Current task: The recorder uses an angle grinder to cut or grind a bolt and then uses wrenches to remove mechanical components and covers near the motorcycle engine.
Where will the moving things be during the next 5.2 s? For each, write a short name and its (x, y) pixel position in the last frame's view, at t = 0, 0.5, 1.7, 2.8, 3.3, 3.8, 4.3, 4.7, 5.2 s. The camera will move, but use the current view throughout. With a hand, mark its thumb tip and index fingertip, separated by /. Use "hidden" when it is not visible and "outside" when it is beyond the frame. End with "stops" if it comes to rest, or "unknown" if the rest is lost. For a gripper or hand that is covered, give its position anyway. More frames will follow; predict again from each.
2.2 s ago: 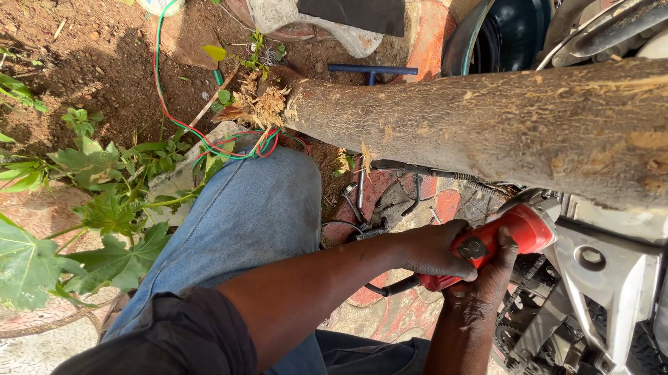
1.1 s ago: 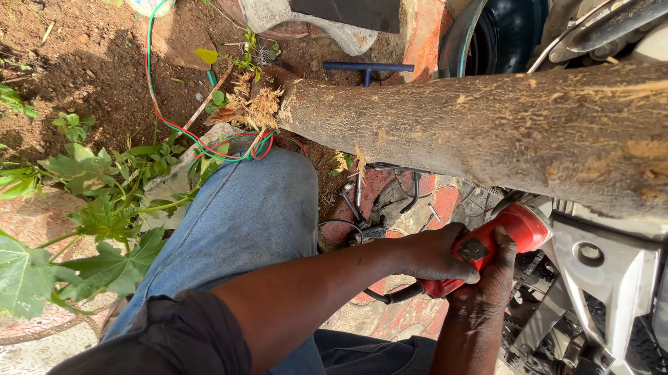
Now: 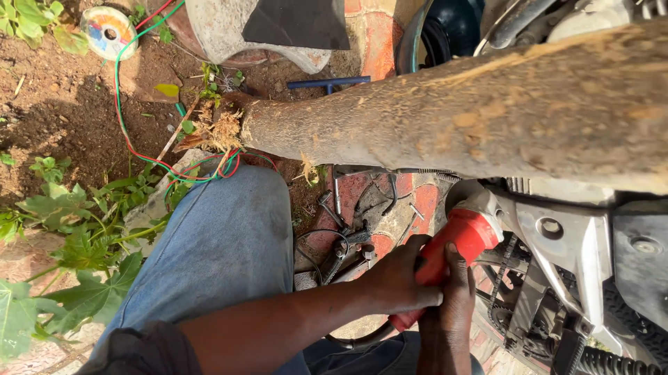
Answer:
red angle grinder: (449, 248) (445, 242) (442, 238) (442, 238) (443, 239) (445, 242) (443, 240) stops
left hand: (438, 302)/(430, 243) (437, 262)/(431, 256) (418, 286)/(425, 236) (430, 288)/(425, 250) (431, 291)/(426, 252) (436, 299)/(431, 251) (434, 298)/(430, 230) (438, 293)/(430, 233) (441, 298)/(437, 237)
right hand: (457, 249)/(447, 245) (457, 225)/(431, 215) (442, 226)/(429, 218) (440, 224)/(424, 216) (443, 226)/(425, 218) (447, 231)/(425, 220) (446, 233)/(426, 218) (450, 228)/(428, 215) (446, 227)/(424, 217)

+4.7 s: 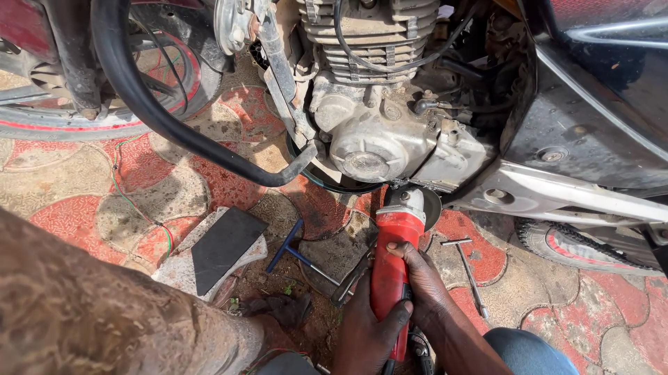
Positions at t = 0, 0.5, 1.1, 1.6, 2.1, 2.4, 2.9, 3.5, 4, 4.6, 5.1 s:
left hand: (408, 307)/(379, 264) (410, 309)/(383, 263) (413, 307)/(384, 262) (402, 309)/(385, 270) (379, 296)/(383, 276) (375, 293)/(375, 279) (385, 295)/(385, 276) (387, 290)/(395, 271) (395, 286)/(395, 264) (396, 282)/(397, 264) (399, 283)/(393, 254)
right hand: (395, 245)/(387, 246) (398, 245)/(387, 249) (397, 244)/(385, 247) (391, 247)/(389, 244) (378, 242)/(391, 240) (378, 242)/(393, 241) (382, 242)/(390, 240) (392, 236)/(395, 236) (389, 233)/(391, 234) (401, 230)/(400, 233) (406, 226)/(399, 233)

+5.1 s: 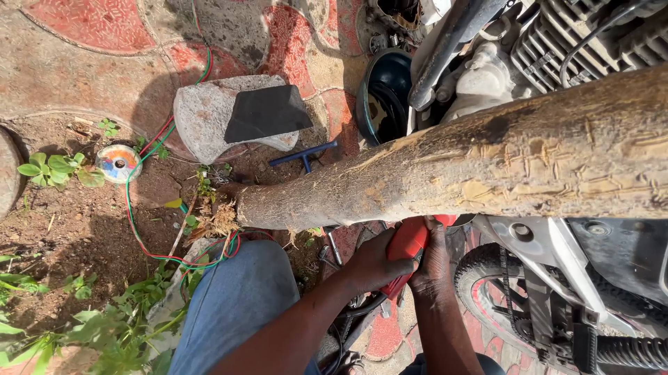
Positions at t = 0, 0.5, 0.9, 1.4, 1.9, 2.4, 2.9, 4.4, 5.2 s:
red angle grinder: (410, 237) (439, 237) (462, 254) (461, 253) (464, 250) (465, 252) (464, 251) (447, 229) (462, 235)
left hand: (413, 267)/(408, 236) (421, 307)/(411, 238) (439, 331)/(440, 261) (448, 327)/(443, 254) (453, 326)/(444, 255) (455, 327)/(449, 257) (451, 326)/(444, 255) (437, 304)/(431, 228) (438, 304)/(429, 235)
right hand: (432, 218)/(414, 218) (422, 234)/(432, 229) (463, 244)/(459, 241) (466, 237)/(457, 236) (470, 234)/(459, 235) (473, 237)/(462, 237) (474, 236)/(462, 235) (439, 227)/(435, 218) (465, 230)/(456, 218)

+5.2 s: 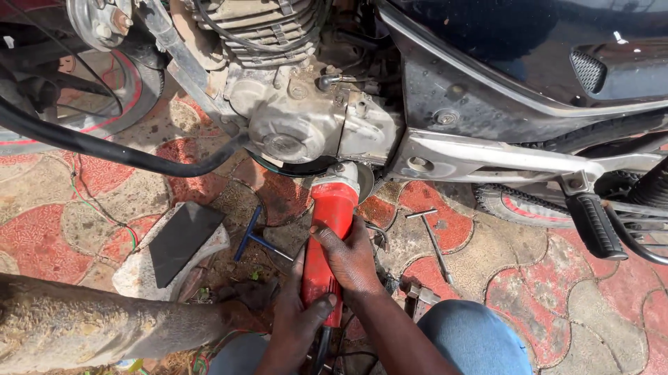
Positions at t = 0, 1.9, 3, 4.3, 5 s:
red angle grinder: (331, 229) (364, 227) (406, 226) (402, 224) (401, 221)
right hand: (315, 229)/(330, 216) (347, 237)/(358, 223) (396, 220)/(393, 213) (385, 220)/(388, 209) (385, 220)/(392, 207)

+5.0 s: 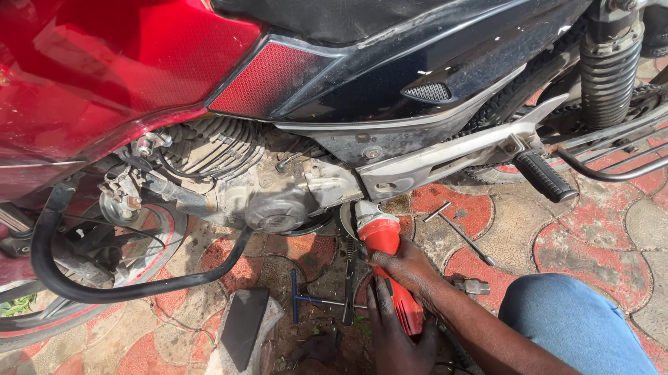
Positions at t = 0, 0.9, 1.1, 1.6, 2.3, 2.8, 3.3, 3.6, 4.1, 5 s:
left hand: (433, 320)/(376, 279) (441, 329)/(401, 282) (435, 318)/(400, 277) (432, 315)/(399, 275) (434, 313)/(401, 273) (423, 313)/(403, 288) (419, 310)/(399, 285) (423, 314)/(400, 286) (422, 315)/(394, 289) (415, 312)/(398, 290)
right hand: (371, 259)/(380, 245) (383, 271)/(388, 256) (383, 264)/(384, 257) (382, 261)/(383, 254) (383, 261)/(385, 259) (373, 266)/(378, 261) (373, 260)/(374, 255) (374, 260)/(374, 255) (368, 262)/(366, 260) (373, 265)/(371, 265)

